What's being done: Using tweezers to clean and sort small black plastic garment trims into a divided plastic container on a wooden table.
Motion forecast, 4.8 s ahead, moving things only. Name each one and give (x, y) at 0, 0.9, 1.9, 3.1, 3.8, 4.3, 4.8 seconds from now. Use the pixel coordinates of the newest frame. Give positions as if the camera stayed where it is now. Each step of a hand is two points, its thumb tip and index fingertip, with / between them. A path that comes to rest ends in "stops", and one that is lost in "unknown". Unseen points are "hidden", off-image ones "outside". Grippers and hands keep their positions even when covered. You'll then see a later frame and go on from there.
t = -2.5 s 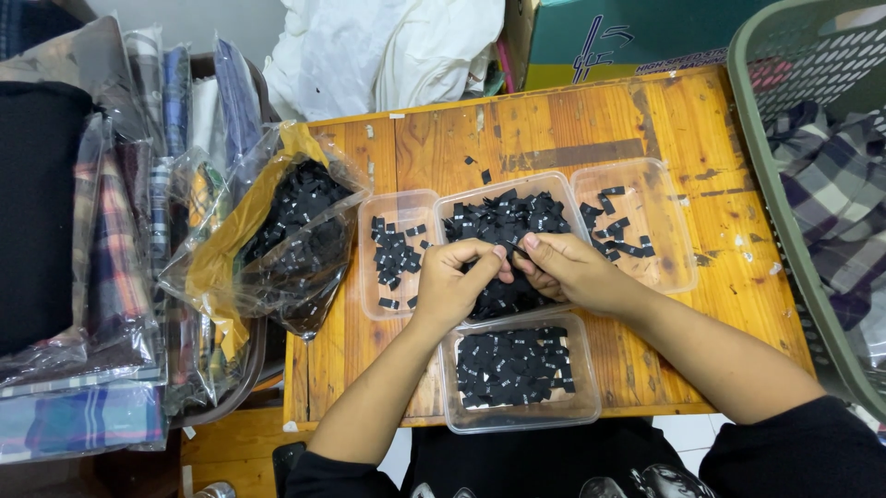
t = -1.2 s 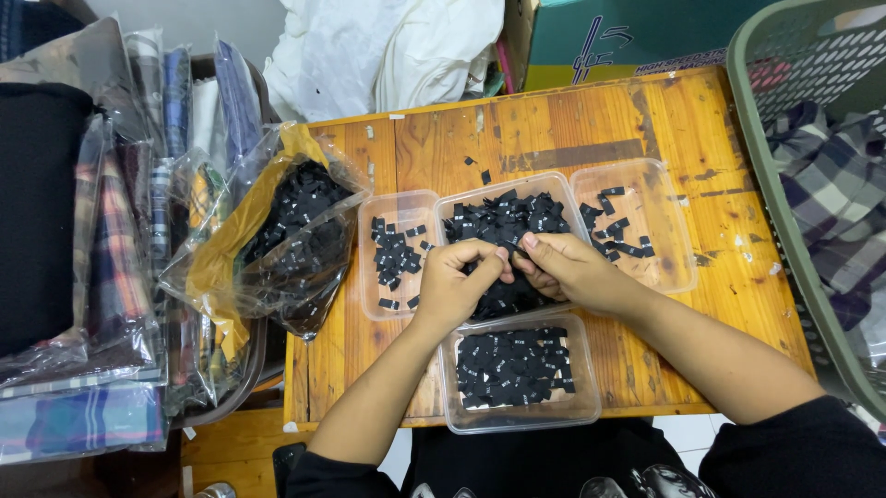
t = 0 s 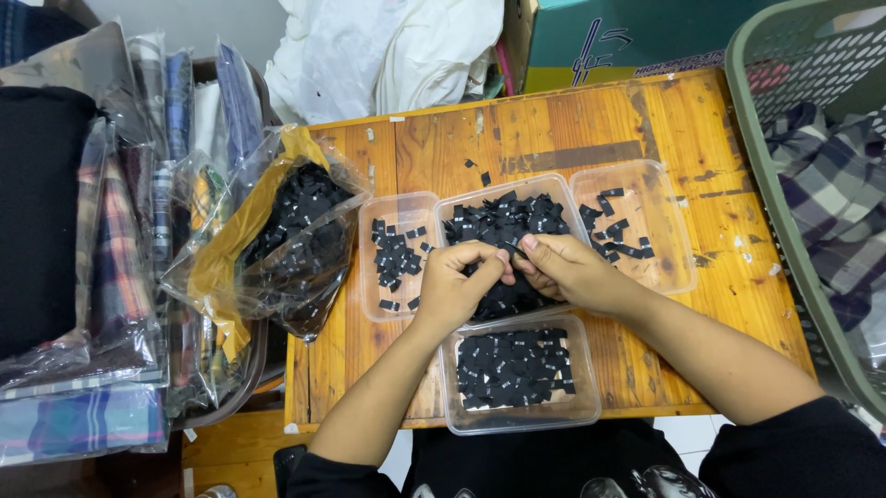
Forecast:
black tweezer-style snips: (529, 257) (527, 258) (538, 246) (544, 240) (542, 237) (575, 230) (634, 197)
small black fabric label: (509, 250) (510, 251) (510, 253) (504, 249) (513, 251) (534, 248) (608, 218)
left hand: (507, 252)/(516, 268) (511, 256)/(520, 270) (508, 254)/(517, 268) (497, 248)/(501, 245) (515, 263)/(511, 258) (511, 263)/(508, 264) (477, 243)/(484, 249)
right hand: (523, 233)/(528, 276) (523, 234)/(528, 274) (538, 221)/(522, 259) (517, 249)/(512, 250) (515, 246)/(511, 243) (539, 240)/(538, 232) (613, 219)/(616, 213)

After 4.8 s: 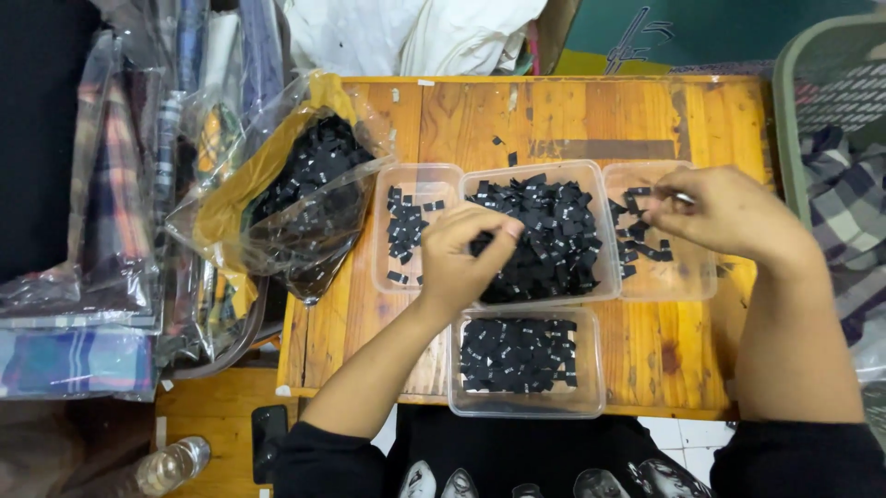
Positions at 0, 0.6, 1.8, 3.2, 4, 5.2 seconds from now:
black tweezer-style snips: (674, 198) (574, 235) hidden (590, 231) (589, 231) (595, 225)
left hand: (516, 224)/(521, 232) (528, 251)/(516, 226) (499, 260)/(487, 218) (520, 243)/(516, 250) (533, 242)/(519, 258) (525, 227)/(526, 220)
right hand: (649, 218)/(650, 211) (564, 250)/(559, 225) (579, 282)/(606, 250) (567, 226)/(558, 229) (562, 234)/(556, 227) (566, 225)/(561, 229)

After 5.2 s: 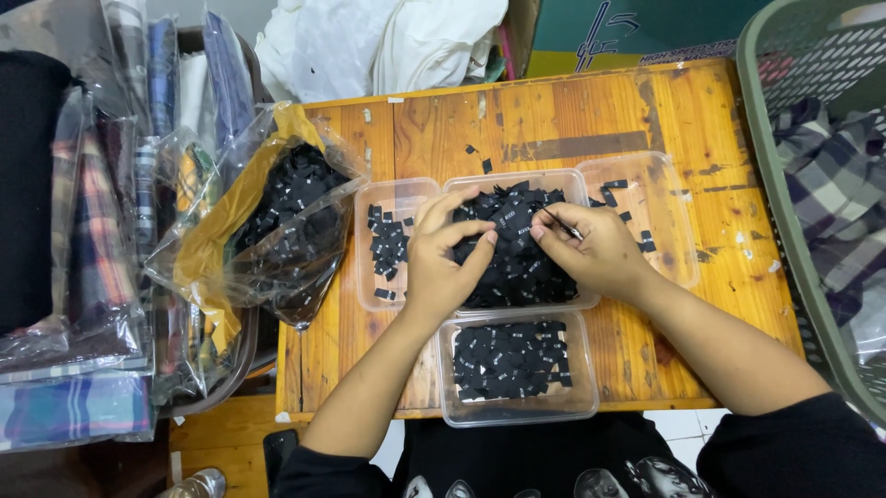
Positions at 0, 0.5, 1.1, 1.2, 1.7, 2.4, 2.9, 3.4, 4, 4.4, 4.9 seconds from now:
black tweezer-style snips: (565, 227) (565, 224) (572, 232) (570, 243) (570, 245) (536, 252) stops
small black fabric label: (532, 235) (532, 237) (523, 249) (522, 252) (505, 241) (517, 244) stops
left hand: (496, 236)/(496, 229) (505, 245)/(503, 245) (520, 256)/(516, 246) (523, 259)/(517, 245) (504, 247)/(504, 252) (511, 252)/(514, 250) stops
right hand: (537, 229)/(532, 233) (537, 233)/(533, 233) (534, 246)/(530, 242) (531, 250)/(528, 247) (559, 227)/(525, 236) (538, 240)/(535, 280) (536, 238)/(542, 279) stops

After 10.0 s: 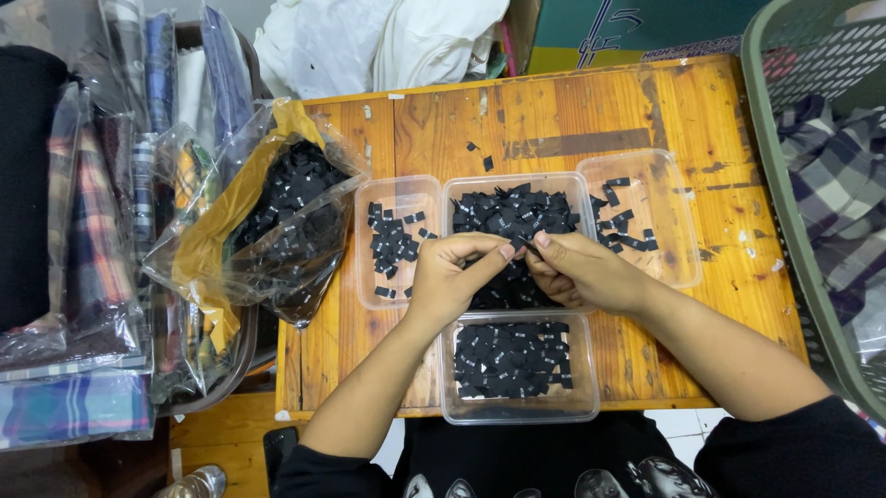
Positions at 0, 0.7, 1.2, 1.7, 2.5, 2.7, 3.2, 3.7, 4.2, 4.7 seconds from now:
black tweezer-style snips: (533, 249) (532, 251) (532, 251) (533, 251) (534, 250) (534, 250) (534, 250) (533, 248) (564, 227) (567, 224)
right hand: (536, 230)/(550, 271) (535, 231)/(549, 273) (535, 232)/(549, 273) (535, 231)/(550, 273) (535, 229)/(549, 273) (536, 230)/(550, 272) (535, 232)/(549, 273) (539, 227)/(547, 272) (525, 248)/(521, 238) (533, 244)/(531, 239)

